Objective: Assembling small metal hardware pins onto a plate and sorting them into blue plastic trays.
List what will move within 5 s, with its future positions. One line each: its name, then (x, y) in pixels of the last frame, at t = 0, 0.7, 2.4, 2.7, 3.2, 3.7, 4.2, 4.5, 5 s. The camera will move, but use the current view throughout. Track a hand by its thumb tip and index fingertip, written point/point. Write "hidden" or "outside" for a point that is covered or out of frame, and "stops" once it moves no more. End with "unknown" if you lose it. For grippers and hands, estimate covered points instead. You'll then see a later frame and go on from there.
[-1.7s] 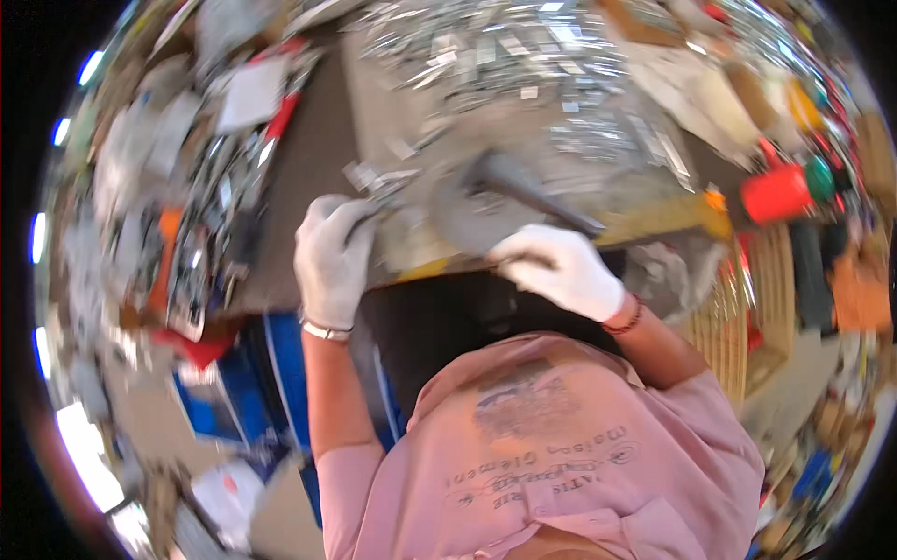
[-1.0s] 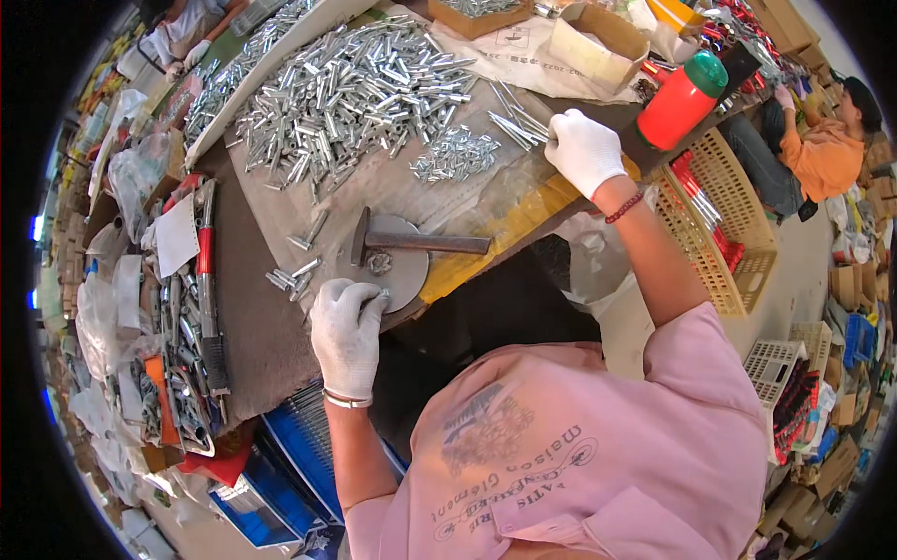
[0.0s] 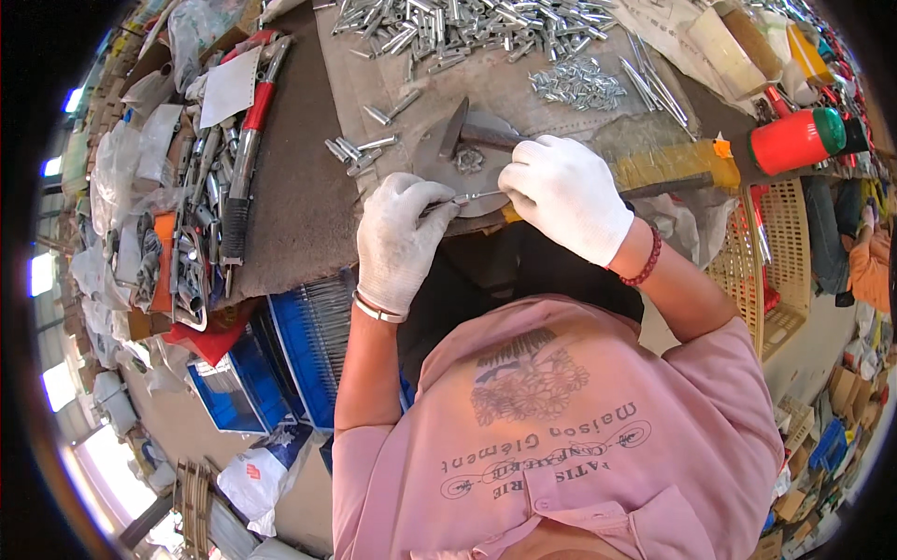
hammer with dark handle: (491, 137) (491, 137) (491, 137) (491, 137) (488, 134) (505, 190) (501, 144) stops
short silver metal socket: (450, 202) (460, 196) (460, 197) (456, 197) (458, 198) (459, 198) (461, 202) (459, 202) (427, 219)
thin metal rod: (485, 195) (483, 192) (474, 194) (468, 195) (497, 189) (498, 193) (494, 192) (491, 233) (465, 260)
left hand: (451, 207)/(446, 198) (453, 206)/(451, 195) (453, 206)/(452, 197) (452, 207)/(452, 196) (459, 210)/(456, 200) (455, 208)/(450, 197) (455, 212)/(452, 198) (446, 224)/(434, 191) (437, 245)/(402, 212)
right hand: (521, 189)/(520, 191) (505, 185)/(508, 185) (486, 188)/(487, 182) (477, 189)/(479, 184) (521, 161)/(508, 141) (553, 211)/(511, 188) (524, 195)/(525, 181) (506, 256)/(501, 242) (487, 278)/(473, 248)

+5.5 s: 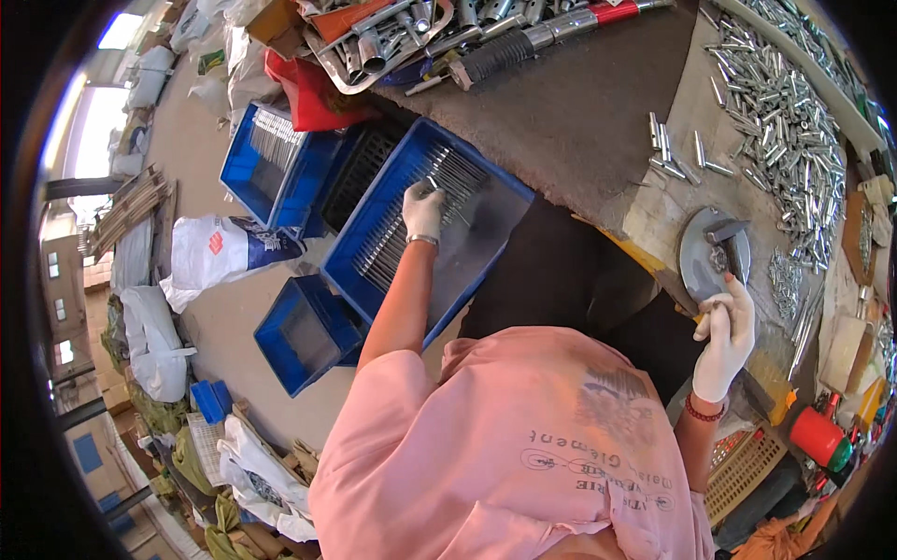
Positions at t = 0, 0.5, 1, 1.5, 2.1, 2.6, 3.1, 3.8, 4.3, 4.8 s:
short silver metal socket: hidden hidden hidden (665, 133) (687, 213) (644, 239) (681, 255) (683, 261) (674, 263) (675, 261)
thin metal rod: hidden hidden hidden hidden (813, 319) (689, 277) stops
left hand: (443, 188)/(428, 181) (416, 172)/(398, 170) (650, 118)/(658, 105) (669, 148)/(666, 139) (673, 203)/(674, 196) (653, 250)/(657, 242) (676, 264)/(681, 254) (674, 261)/(683, 254) (664, 260)/(679, 257) (662, 258)/(681, 256)
right hand: (720, 308)/(728, 276) (715, 309)/(721, 279) (694, 308)/(696, 285) (785, 342)/(787, 343) (791, 334)/(800, 329) (704, 293)/(703, 292) (714, 296)/(715, 297) (712, 287)/(713, 290) (706, 290)/(711, 287) (784, 310)/(786, 306)

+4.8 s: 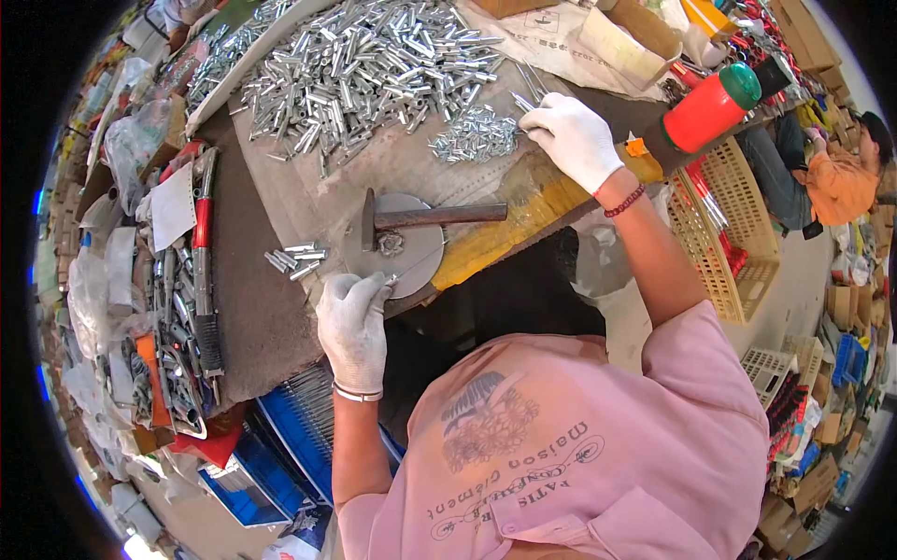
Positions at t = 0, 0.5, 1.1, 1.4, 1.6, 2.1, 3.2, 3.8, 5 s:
hammer with dark handle: (425, 216) (425, 216) (425, 216) (425, 216) (423, 216) (421, 236) (422, 222) stops
short silver metal socket: (387, 283) (391, 279) (389, 277) (397, 275) (395, 275) (395, 276) (377, 301) (309, 395) hidden
thin metal rod: (416, 262) (423, 257) (401, 271) (425, 255) (426, 253) (423, 257) (413, 330) hidden hidden
left hand: (383, 292)/(379, 280) (387, 288)/(384, 280) (389, 290)/(386, 279) (389, 287)/(387, 277) (389, 287)/(385, 278) (390, 287)/(384, 277) (388, 324)/(358, 298) (314, 397)/(309, 401) (306, 281)/(304, 268)
right hand: (536, 127)/(532, 123) (481, 172)/(478, 167) (409, 267)/(407, 266) (431, 226)/(408, 208) (450, 226)/(420, 202) (454, 251)/(420, 233) (428, 349)/(421, 337) (444, 263)/(409, 238) (449, 303)/(432, 293)

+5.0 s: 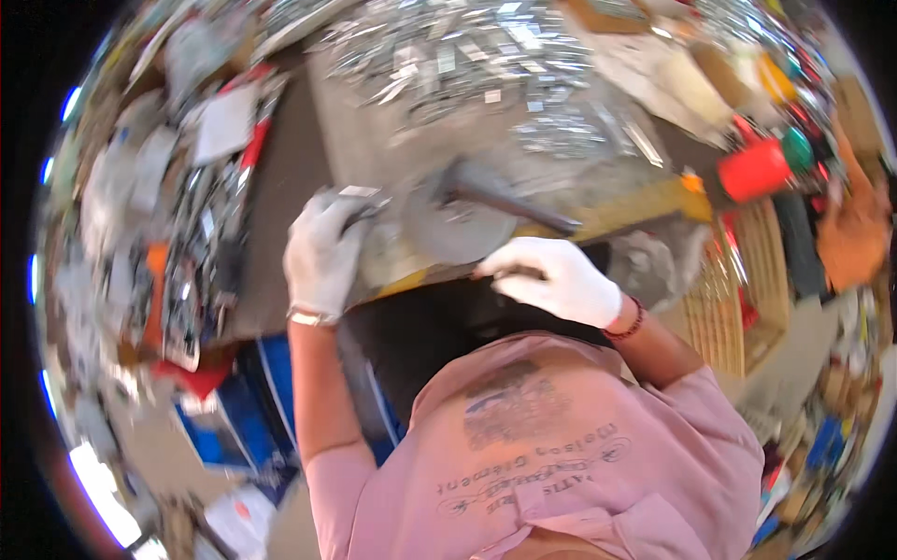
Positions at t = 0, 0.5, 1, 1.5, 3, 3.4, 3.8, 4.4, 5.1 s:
short silver metal socket: hidden (373, 214) (436, 249) (439, 246) (440, 251) (443, 252) (450, 248) stops
thin metal rod: hidden (633, 129) (641, 138) (479, 238) (477, 237) (481, 235) (464, 244) (472, 240) (482, 235)
left hand: (357, 226)/(359, 213) (383, 228)/(377, 208) (425, 255)/(426, 245) (446, 252)/(440, 242) (435, 259)/(435, 248) (439, 257)/(438, 247) (442, 254)/(443, 246) (440, 260)/(440, 256) (440, 256)/(439, 246)
right hand: (503, 283)/(487, 269) (647, 154)/(652, 156) (661, 166)/(663, 163) (516, 233)/(503, 228) (603, 149)/(601, 145) (609, 142)/(613, 140) (474, 232)/(476, 230) (470, 254)/(473, 253) (533, 237)/(498, 207)

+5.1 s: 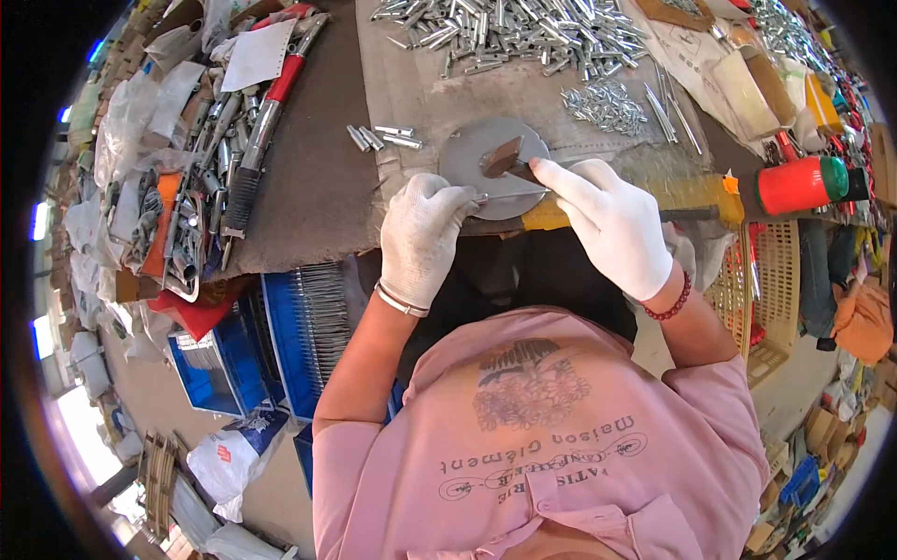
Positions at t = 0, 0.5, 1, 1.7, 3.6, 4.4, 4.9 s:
hammer with dark handle: (535, 175) (536, 166) (553, 151) stops
short silver metal socket: (475, 199) (479, 200) (472, 205) (431, 214) hidden hidden hidden
thin metal rod: (514, 195) (515, 187) (507, 227) (466, 270) hidden hidden hidden
left hand: (468, 210)/(468, 199) (469, 212)/(467, 199) (465, 218)/(465, 200) (446, 244)/(410, 206) (393, 160)/(387, 130) (414, 149)/(407, 137) (396, 162)/(389, 145)
right hand: (569, 203)/(540, 165) (564, 193)/(538, 149) (530, 246)/(530, 232) (511, 275)/(490, 227) (519, 223)/(500, 208) (532, 222)/(512, 205) (644, 162)/(643, 150)

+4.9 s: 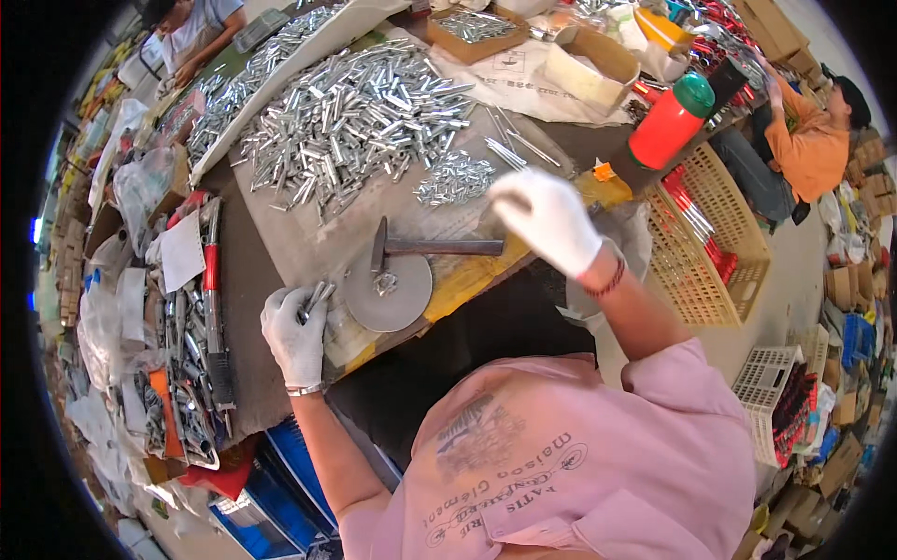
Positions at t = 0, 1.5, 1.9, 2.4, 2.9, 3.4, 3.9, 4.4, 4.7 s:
hammer with dark handle: (428, 246) (428, 246) (428, 246) (428, 246) (428, 246) (428, 246) (428, 246) (420, 247) (416, 284)
short silver metal socket: (311, 300) (381, 316) (384, 313) (387, 315) (385, 318) (385, 315) stops
left hand: (318, 307)/(307, 296) (383, 323)/(377, 316) (382, 321)/(376, 313) (384, 322)/(379, 317) (381, 326)/(376, 318) (384, 320)/(378, 317) stops
right hand: (502, 208)/(497, 197) (427, 286)/(427, 287) (422, 291)/(420, 291) (419, 297)/(413, 296) (500, 164)/(502, 164) (462, 206)/(457, 201) (400, 302)/(395, 299) (444, 250)/(423, 231) (455, 290)/(413, 283)

